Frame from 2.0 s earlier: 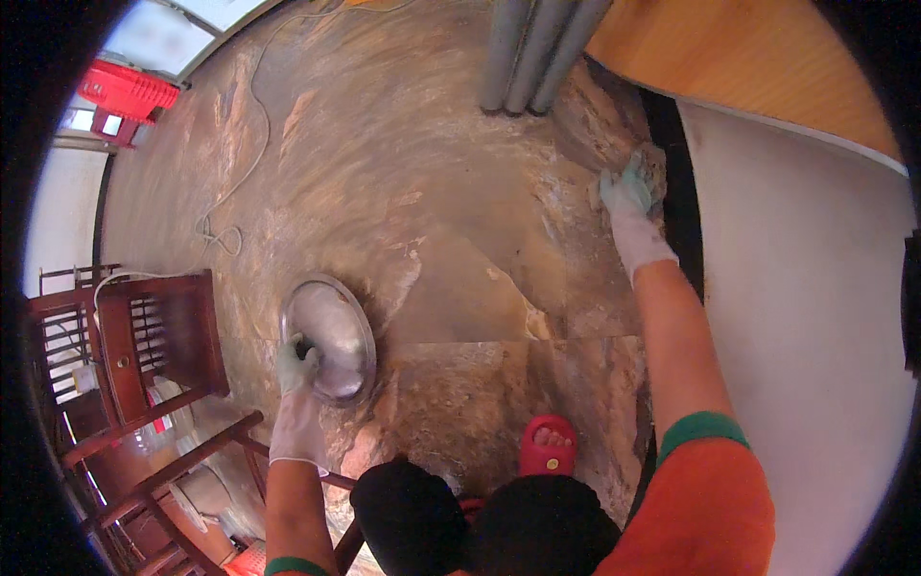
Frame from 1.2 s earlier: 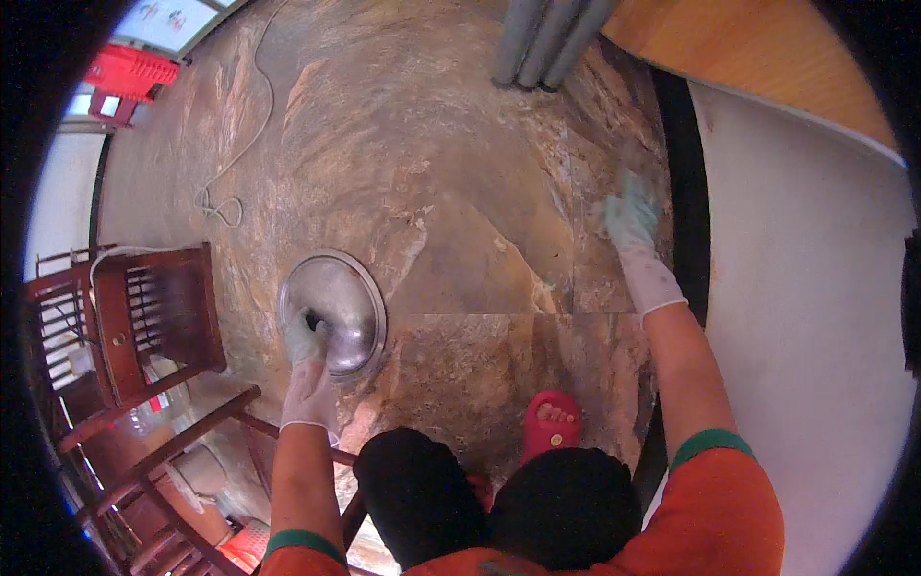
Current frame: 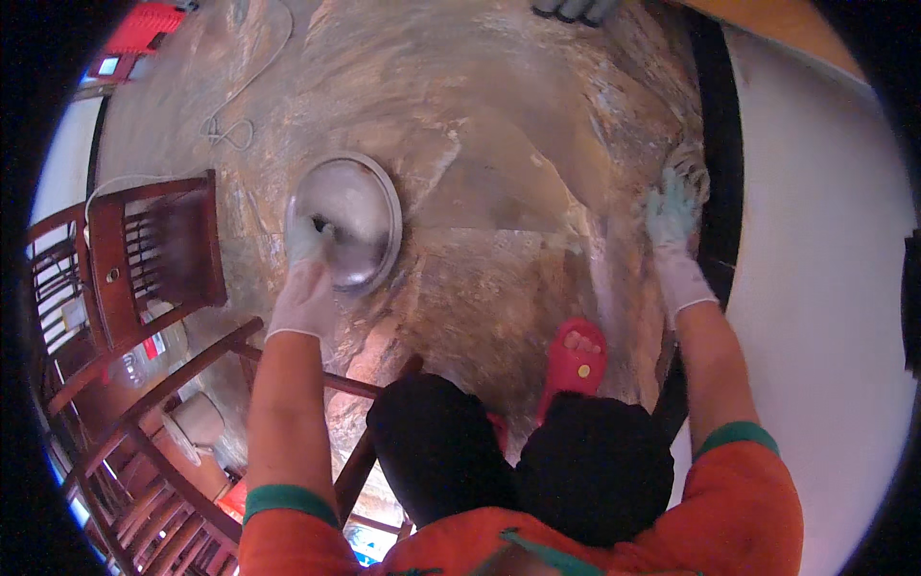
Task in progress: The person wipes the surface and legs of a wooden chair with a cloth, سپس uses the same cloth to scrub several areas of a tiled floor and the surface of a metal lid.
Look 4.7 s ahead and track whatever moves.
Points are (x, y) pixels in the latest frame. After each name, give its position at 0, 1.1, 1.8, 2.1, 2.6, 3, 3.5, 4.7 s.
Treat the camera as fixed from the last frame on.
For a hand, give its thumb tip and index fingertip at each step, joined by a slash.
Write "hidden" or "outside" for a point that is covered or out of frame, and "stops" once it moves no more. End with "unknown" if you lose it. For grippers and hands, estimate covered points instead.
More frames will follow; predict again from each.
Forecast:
round metal lid with black knob: (345, 223) (358, 110) (466, 122) (541, 134) (531, 145) stops
grey-beige cleaning cloth: (685, 179) (622, 220) (513, 259) (661, 284) (524, 267) (424, 285) (357, 218) (322, 257)
left hand: (310, 229)/(305, 223) (328, 100)/(320, 94) (449, 108)/(440, 97) (546, 117)/(539, 103) (460, 277)/(451, 242) (446, 350)/(460, 300) (386, 218)/(372, 200) (353, 248)/(328, 236)
right hand: (629, 188)/(640, 163) (611, 209)/(637, 192) (533, 282)/(513, 260) (649, 291)/(661, 269) (501, 303)/(498, 276) (466, 273)/(459, 253) (500, 266)/(486, 226) (501, 273)/(484, 230)

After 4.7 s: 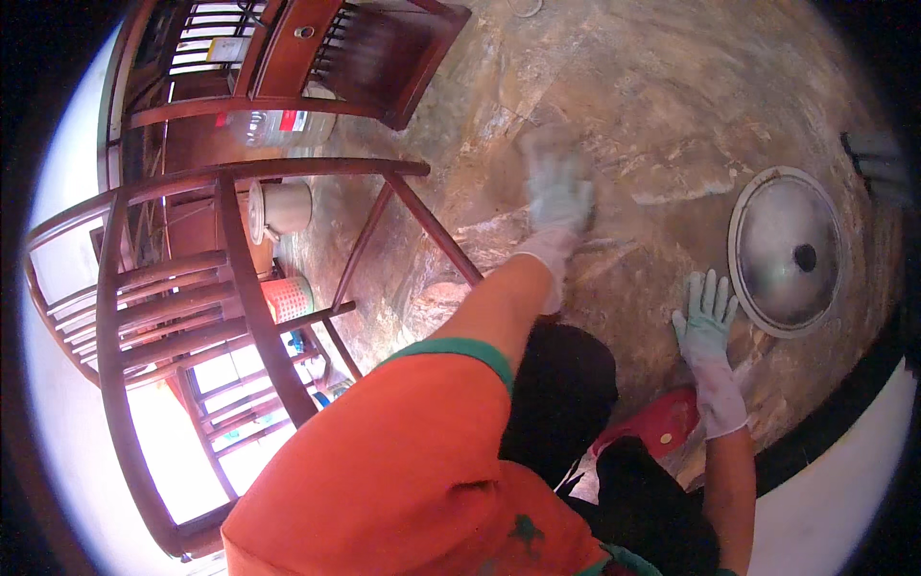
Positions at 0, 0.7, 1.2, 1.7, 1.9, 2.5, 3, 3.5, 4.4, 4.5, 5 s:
round metal lid with black knob: (787, 252) (787, 252) (787, 252) (778, 249) (776, 247) (782, 294) (629, 438) (473, 542) (360, 567) (365, 567) (312, 569)
grey-beige cleaning cloth: (554, 170) (625, 251) (687, 401) (757, 432) (756, 430) (774, 400) (629, 507) (549, 548) outside outside outside
left hand: (587, 187)/(574, 157) (651, 291)/(644, 253) (695, 421)/(723, 378) (791, 256)/(792, 238) (783, 244)/(787, 231) (813, 249)/(801, 229) (622, 437)/(634, 415) (424, 537)/(452, 529) (345, 568)/(346, 551) (321, 566)/(308, 547) (260, 540)/(276, 533)
right hand: (677, 316)/(697, 274) (688, 325)/(706, 295) (724, 378)/(720, 357) (752, 420)/(780, 417) (744, 411)/(776, 409) (763, 388)/(792, 384) (648, 507)/(647, 500) (560, 530)/(574, 520) outside outside outside

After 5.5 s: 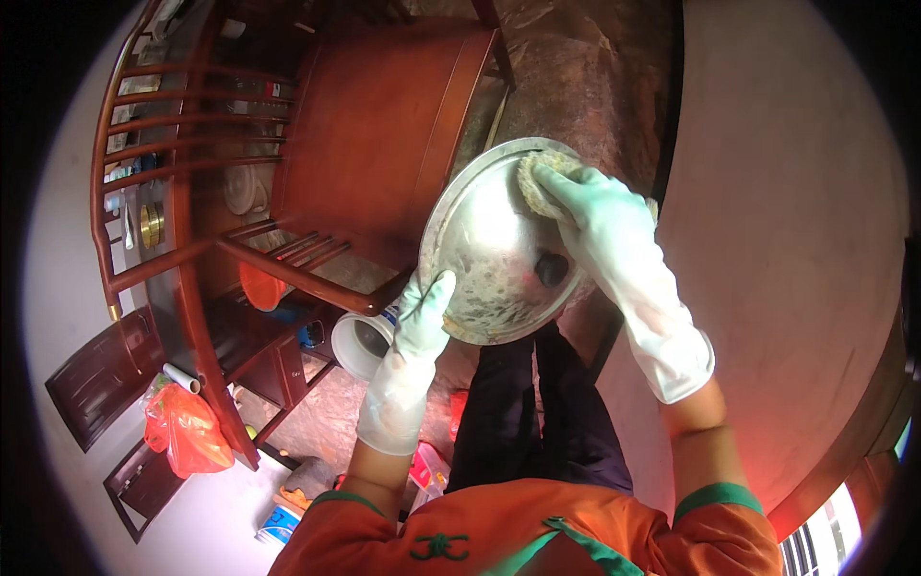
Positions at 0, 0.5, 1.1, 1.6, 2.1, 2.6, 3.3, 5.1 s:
round metal lid with black knob: (507, 242) (495, 259) (510, 255) (510, 251) (485, 243) (483, 222) (480, 204) (509, 206)
grey-beige cleaning cloth: (547, 183) (574, 211) (553, 204) (494, 197) (581, 218) (573, 261) (607, 246) (576, 225)
left hand: (446, 276)/(449, 244) (425, 302)/(424, 258) (445, 288)/(446, 247) (445, 279)/(445, 237) (418, 268)/(430, 237) (400, 252)/(422, 228) (407, 237)/(427, 214) (448, 239)/(475, 217)
right hand: (577, 202)/(551, 169) (601, 223)/(585, 198) (489, 241)/(492, 221) (487, 243)/(478, 224) (587, 226)/(576, 196) (570, 279)/(576, 242) (606, 259)/(615, 224) (586, 237)/(584, 203)

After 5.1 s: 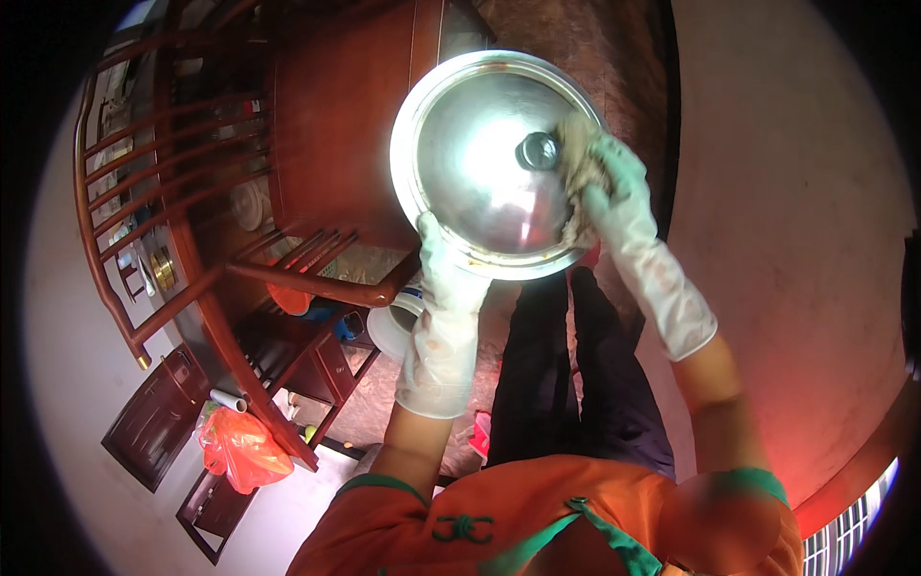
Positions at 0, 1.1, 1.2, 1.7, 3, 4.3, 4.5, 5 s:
round metal lid with black knob: (498, 164) (509, 155) (511, 156) (506, 148) (547, 153) (529, 176) (558, 185) (555, 183)
grey-beige cleaning cloth: (581, 170) (524, 228) (535, 234) (555, 228) (662, 195) (608, 230) (569, 199) (573, 135)
left hand: (436, 216)/(465, 184) (422, 207)/(459, 192) (416, 205)/(454, 176) (426, 184)/(463, 148) (446, 205)/(412, 185) (483, 249)/(464, 194) (500, 251)/(485, 202) (518, 263)/(494, 211)
right hand: (595, 181)/(585, 143) (510, 279)/(493, 256) (532, 277)/(523, 265) (549, 262)/(545, 247) (659, 163)/(652, 145) (608, 216)/(586, 207) (586, 181)/(558, 167) (584, 173)/(580, 118)

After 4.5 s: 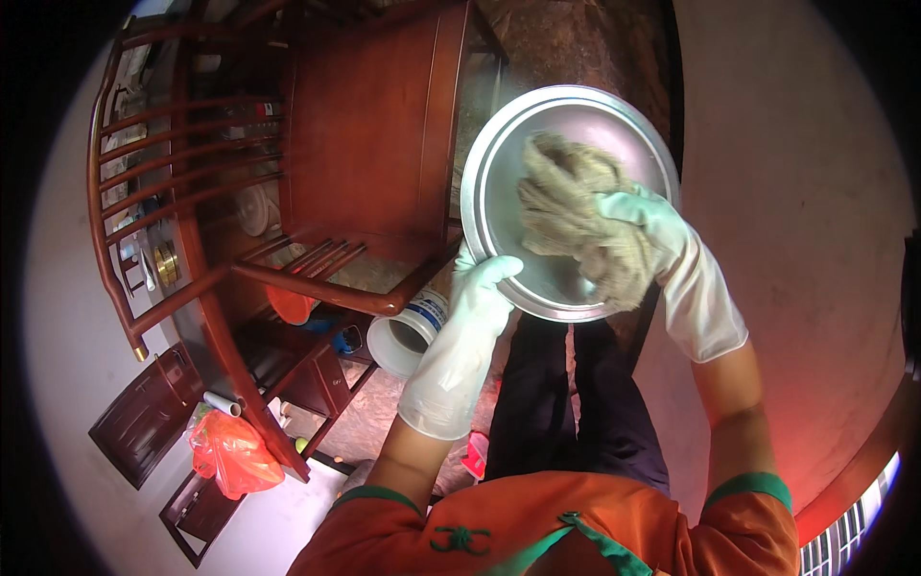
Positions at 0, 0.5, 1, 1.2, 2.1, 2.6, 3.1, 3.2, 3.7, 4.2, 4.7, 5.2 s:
round metal lid with black knob: (570, 203) (567, 202) (588, 223) (574, 217) (554, 230) (539, 208) (491, 144) (496, 137) (527, 169) (560, 189) (562, 191) (560, 171)
grey-beige cleaning cloth: (583, 216) (587, 156) (525, 138) (576, 113) (602, 141) (624, 138) (557, 236) (541, 258) (603, 120) (531, 231) (687, 212) (659, 178)
left hand: (512, 265)/(499, 217) (530, 277)/(508, 226) (529, 280)/(516, 240) (524, 282)/(508, 236) (469, 268)/(482, 227) (466, 251)/(463, 222) (466, 205)/(459, 197) (470, 202)/(459, 195) (517, 259)/(500, 233) (513, 265)/(496, 235) (495, 259)/(498, 236) (578, 288)/(565, 220)
right hand: (600, 199)/(573, 185) (595, 193)/(594, 140) (555, 167)/(544, 117) (588, 148)/(585, 106) (627, 162)/(612, 108) (636, 139)/(628, 107) (563, 251)/(578, 225) (544, 271)/(561, 243) (605, 156)/(607, 137) (557, 263)/(541, 244) (694, 176)/(672, 163) (631, 164)/(633, 150)

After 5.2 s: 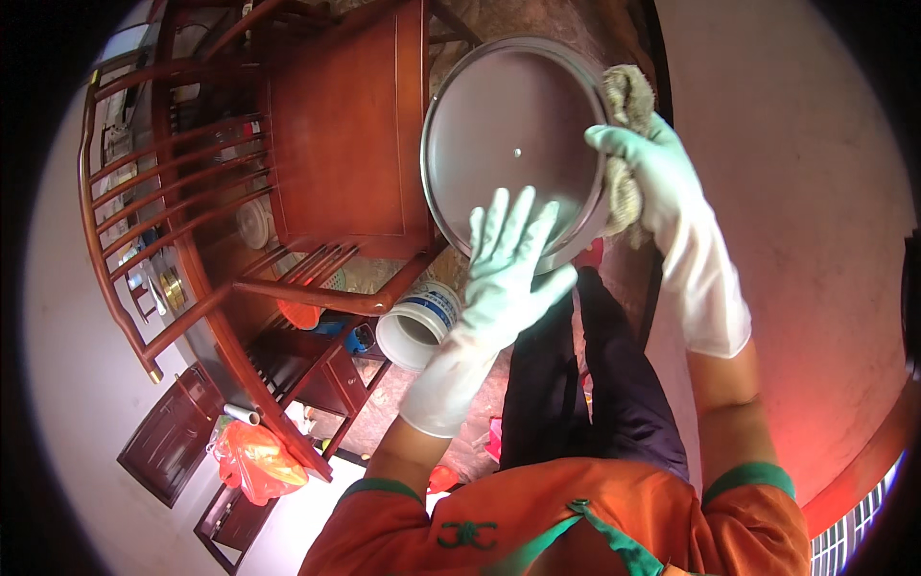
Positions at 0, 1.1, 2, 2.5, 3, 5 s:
round metal lid with black knob: (517, 153) (516, 224) (521, 229) (475, 156) (521, 197) (522, 103)
grey-beige cleaning cloth: (625, 144) (458, 131) (467, 110) (524, 197) (582, 238) (646, 112)
left hand: (558, 270)/(533, 201) (474, 293)/(475, 247) (456, 287)/(465, 255) (444, 200)/(465, 184) (495, 193)/(510, 201) (504, 119)/(487, 112)
right hand: (589, 134)/(593, 119) (489, 167)/(466, 154) (503, 130)/(479, 114) (527, 246)/(525, 220) (587, 249)/(585, 238) (628, 111)/(636, 98)

